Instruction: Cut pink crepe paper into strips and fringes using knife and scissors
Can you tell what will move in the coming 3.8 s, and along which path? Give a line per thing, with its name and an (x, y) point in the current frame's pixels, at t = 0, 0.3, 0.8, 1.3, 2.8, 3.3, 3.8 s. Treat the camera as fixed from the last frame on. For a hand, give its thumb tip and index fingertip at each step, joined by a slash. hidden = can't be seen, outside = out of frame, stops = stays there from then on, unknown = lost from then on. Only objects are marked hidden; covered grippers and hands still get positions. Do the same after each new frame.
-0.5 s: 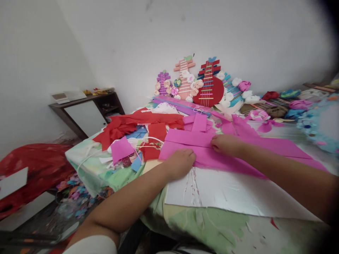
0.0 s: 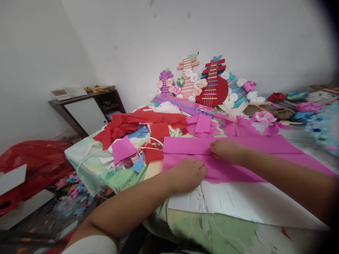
large pink crepe paper sheet: (241, 159) (244, 169) (243, 174) (237, 166) (240, 170) (251, 166) (262, 176)
cream card template: (154, 170) (154, 170) (154, 170) (154, 170) (154, 170) (154, 170) (144, 170)
left hand: (200, 174)/(201, 176) (210, 193)/(209, 192) (219, 238)/(212, 203) outside/(216, 206) (236, 251)/(232, 208) (177, 191)/(176, 184) (166, 186)/(172, 176)
right hand: (215, 154)/(216, 157) (203, 163)/(205, 160) (199, 162)/(199, 162) (210, 147)/(206, 133) (222, 133)/(220, 134) (195, 185)/(193, 160) (183, 195)/(186, 166)

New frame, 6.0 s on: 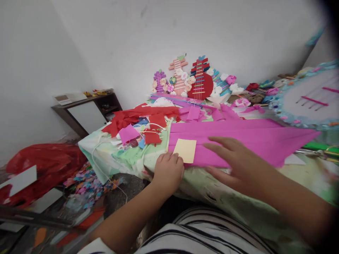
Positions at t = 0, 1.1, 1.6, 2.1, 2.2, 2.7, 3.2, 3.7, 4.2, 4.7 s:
left hand: (181, 165)/(181, 163) (168, 171)/(167, 163) (167, 175)/(167, 166) stops
right hand: (211, 169)/(204, 147) (179, 135)/(179, 136) (178, 137)/(178, 138) stops

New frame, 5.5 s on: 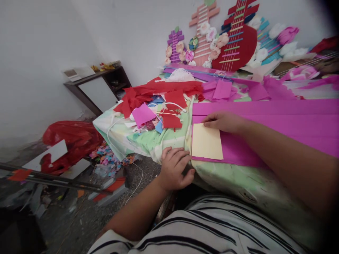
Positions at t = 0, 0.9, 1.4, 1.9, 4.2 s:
left hand: (192, 169)/(193, 159) (203, 166)/(200, 149) (212, 143)/(207, 136) (219, 137)/(213, 138) (223, 143)/(212, 142)
right hand: (205, 124)/(203, 125) (198, 147)/(199, 139) (271, 122)/(259, 119) outside unknown

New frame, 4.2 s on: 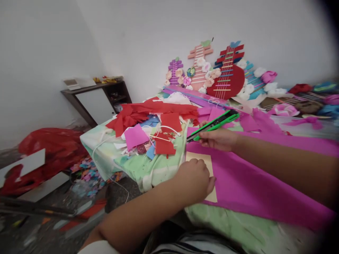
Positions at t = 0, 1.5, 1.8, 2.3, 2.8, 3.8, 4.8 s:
left hand: (215, 179)/(204, 175) (211, 177)/(203, 171) (210, 177)/(202, 165) stops

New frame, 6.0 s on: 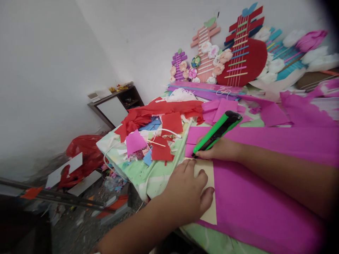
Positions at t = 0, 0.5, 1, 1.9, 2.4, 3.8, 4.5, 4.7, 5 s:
right hand: (197, 154)/(199, 155) (199, 155)/(200, 156) (200, 154)/(202, 156) (200, 155)/(202, 156) (202, 153)/(201, 155) (203, 152)/(205, 155) (202, 155)/(204, 155) (203, 154)/(206, 155) (204, 155)/(207, 156)

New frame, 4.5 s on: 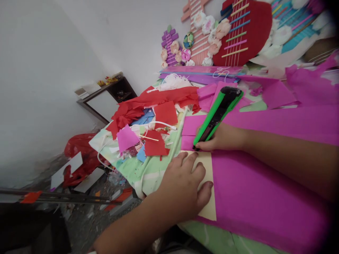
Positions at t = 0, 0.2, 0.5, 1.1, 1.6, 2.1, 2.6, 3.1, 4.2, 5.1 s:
left hand: (210, 184)/(204, 171) (210, 184)/(204, 170) (210, 185)/(203, 169) (211, 186)/(204, 171) (210, 185)/(204, 170) (211, 185)/(204, 171) (211, 185)/(205, 164) (211, 184)/(212, 163) (211, 186)/(213, 167) (212, 186)/(212, 166)
right hand: (199, 147)/(201, 147) (200, 146)/(203, 147) (200, 147)/(204, 147) (200, 146)/(203, 146) (202, 146)/(205, 145) (203, 147)/(206, 146) (205, 147)/(209, 145) (207, 146)/(212, 144) (203, 147)/(208, 147) (209, 145)/(214, 145)

